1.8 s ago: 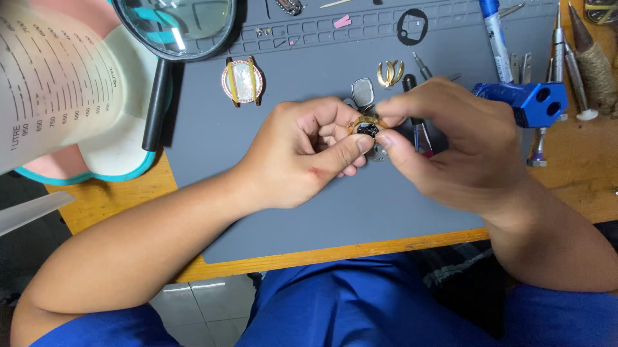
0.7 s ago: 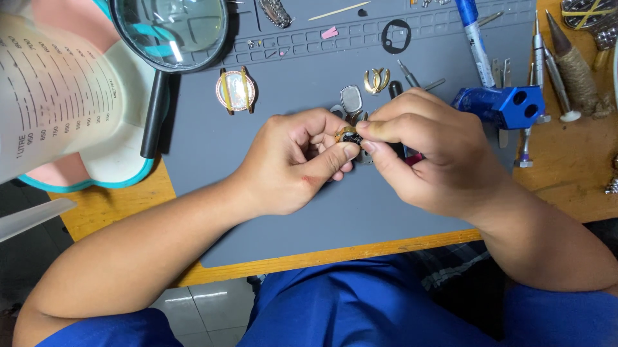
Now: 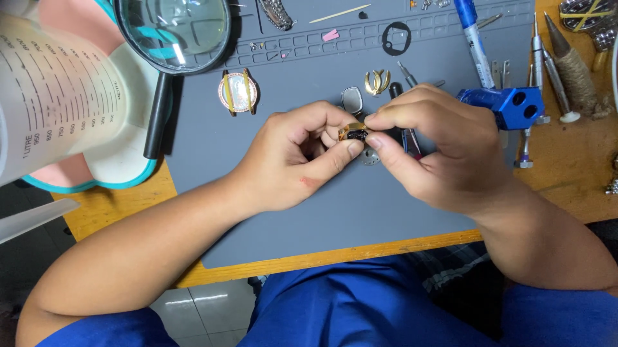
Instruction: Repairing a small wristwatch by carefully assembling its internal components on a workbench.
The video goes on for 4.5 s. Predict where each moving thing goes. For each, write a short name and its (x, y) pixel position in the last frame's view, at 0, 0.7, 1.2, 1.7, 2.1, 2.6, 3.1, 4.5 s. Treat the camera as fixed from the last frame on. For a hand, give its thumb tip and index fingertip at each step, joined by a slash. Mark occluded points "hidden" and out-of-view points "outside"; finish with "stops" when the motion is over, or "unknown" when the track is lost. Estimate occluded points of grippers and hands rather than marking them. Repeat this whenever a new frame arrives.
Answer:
small gold wristwatch case: (354, 133) (361, 143) (360, 144) (363, 148) (358, 145) (360, 149) (360, 145) (359, 136)
left hand: (357, 146)/(358, 139) (356, 148)/(368, 134) (352, 148)/(363, 131) (354, 152)/(369, 139) (357, 149)/(365, 133) (361, 155)/(370, 143) (359, 151)/(370, 136) (341, 136)/(359, 137)
right hand: (369, 129)/(373, 123) (377, 142)/(397, 110) (375, 133)/(392, 154) (377, 148)/(412, 167) (377, 139)/(386, 145) (378, 137)/(386, 158) (380, 137)/(385, 143) (372, 152)/(377, 118)

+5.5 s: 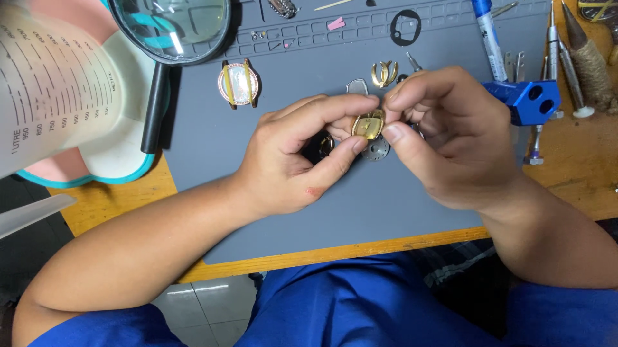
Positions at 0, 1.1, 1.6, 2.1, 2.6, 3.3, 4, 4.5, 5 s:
left hand: (361, 137)/(372, 101) (369, 149)/(371, 96) (368, 146)/(367, 100) (368, 144)/(368, 96) (367, 147)/(366, 97) (371, 152)/(370, 106) stops
right hand: (391, 124)/(401, 106) (395, 116)/(405, 99) (396, 117)/(401, 99) (392, 117)/(405, 92) (404, 116)/(416, 90) (399, 123)/(413, 109) (402, 123)/(416, 108) (396, 124)/(412, 111) (392, 129)/(414, 133)

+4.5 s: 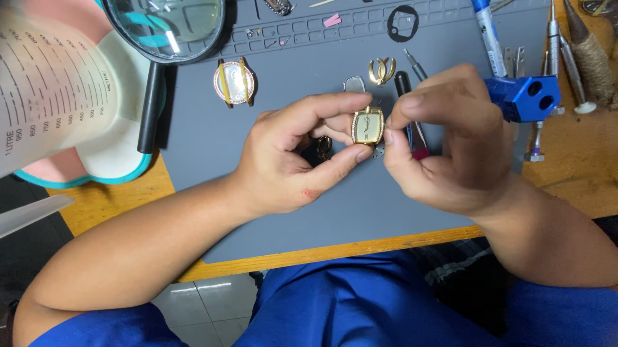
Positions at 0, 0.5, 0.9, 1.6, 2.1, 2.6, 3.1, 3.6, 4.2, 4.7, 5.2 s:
small gold wristwatch case: (367, 127) (370, 131) (363, 120) (368, 131) (372, 136) (375, 137) (378, 141) (364, 118) (371, 115) (373, 121) (366, 117)
left hand: (367, 152)/(364, 100) (368, 154)/(366, 103) (364, 147)/(361, 95) (367, 156)/(364, 105) (370, 158)/(365, 111) (373, 161)/(369, 110) (376, 165)/(370, 115) (366, 146)/(358, 90) (369, 145)/(369, 88) (372, 149)/(373, 95) (365, 144)/(362, 90)
right hand: (393, 121)/(408, 109) (389, 126)/(410, 131) (387, 117)/(413, 100) (396, 121)/(404, 130) (398, 126)/(403, 134) (399, 125)/(407, 123) (402, 117)/(421, 90) (394, 126)/(457, 81) (402, 114)/(422, 103) (400, 114)/(416, 88) (392, 120)/(432, 80)

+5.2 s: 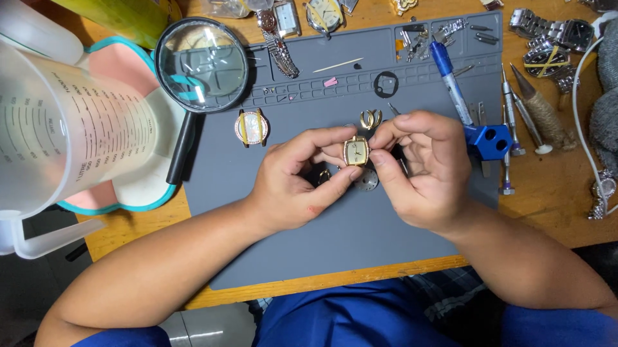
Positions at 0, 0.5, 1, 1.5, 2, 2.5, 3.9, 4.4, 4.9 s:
small gold wristwatch case: (356, 152) (359, 157) (361, 160) (358, 156) (361, 164) (359, 164) (356, 161) stops
left hand: (356, 174)/(352, 132) (359, 179)/(354, 137) (360, 177)/(358, 141) (358, 178)/(356, 136) (360, 185)/(361, 144) (358, 183)/(359, 143) (355, 179)/(354, 142) stops
right hand: (377, 155)/(404, 125) (380, 155)/(389, 149) (383, 151)/(389, 145) (379, 157)/(398, 137) (377, 163)/(383, 162) (374, 163)/(384, 162) (376, 159)/(388, 153) (377, 159)/(380, 150) (375, 159)/(387, 151)

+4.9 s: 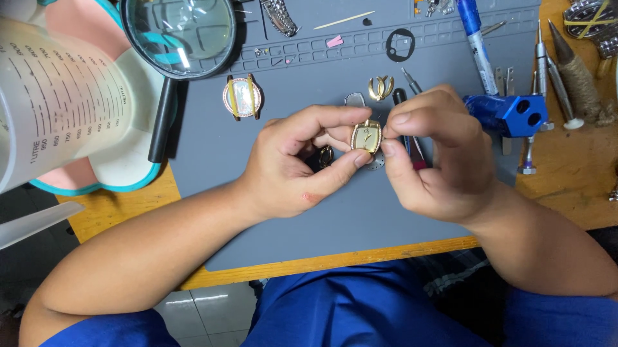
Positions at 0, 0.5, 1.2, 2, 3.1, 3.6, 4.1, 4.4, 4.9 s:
small gold wristwatch case: (366, 138) (370, 144) (368, 142) (370, 145) (371, 146) (371, 146) (355, 126) stops
left hand: (365, 158)/(365, 114) (369, 164)/(369, 119) (366, 160)/(367, 117) (367, 163)/(369, 122) (367, 164)/(369, 123) (367, 164)/(369, 123) (355, 147)/(347, 100) stops
right hand: (389, 136)/(407, 127) (397, 136)/(401, 122) (391, 139)/(406, 126) (399, 145)/(408, 121) (394, 141)/(406, 119) (394, 140)/(406, 123) (409, 142)/(421, 110) (405, 148)/(419, 111) (407, 147)/(423, 114)

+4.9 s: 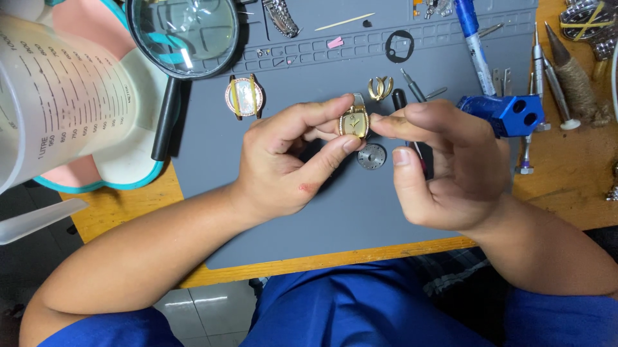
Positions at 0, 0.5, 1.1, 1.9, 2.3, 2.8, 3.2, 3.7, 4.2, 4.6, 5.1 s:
small gold wristwatch case: (353, 123) (362, 135) (361, 137) (319, 86) (312, 80) (316, 84) (312, 82) (334, 88) (344, 88) (300, 64) (331, 83)
white plastic movement spacer ring: hidden hidden hidden (337, 125) (337, 125) (340, 129) (342, 131) (406, 79) (400, 85) (433, 76) (400, 101)
left hand: (354, 145)/(346, 100) (356, 144)/(357, 128) (346, 139)/(360, 140) (325, 96)/(324, 73) (319, 89)/(320, 62) (323, 93)/(324, 66) (290, 82)/(322, 60) (324, 115)/(336, 66) (328, 109)/(348, 66) (274, 67)/(302, 45) (303, 93)/(329, 65)
right hand: (405, 144)/(421, 111) (365, 143)/(386, 122) (404, 129)/(391, 97) (395, 105)/(380, 96) (344, 129)/(335, 112) (346, 130)/(338, 114) (348, 141)/(345, 123) (415, 84)/(423, 76) (403, 96)/(418, 71) (427, 94)/(443, 74) (383, 109)/(407, 106)

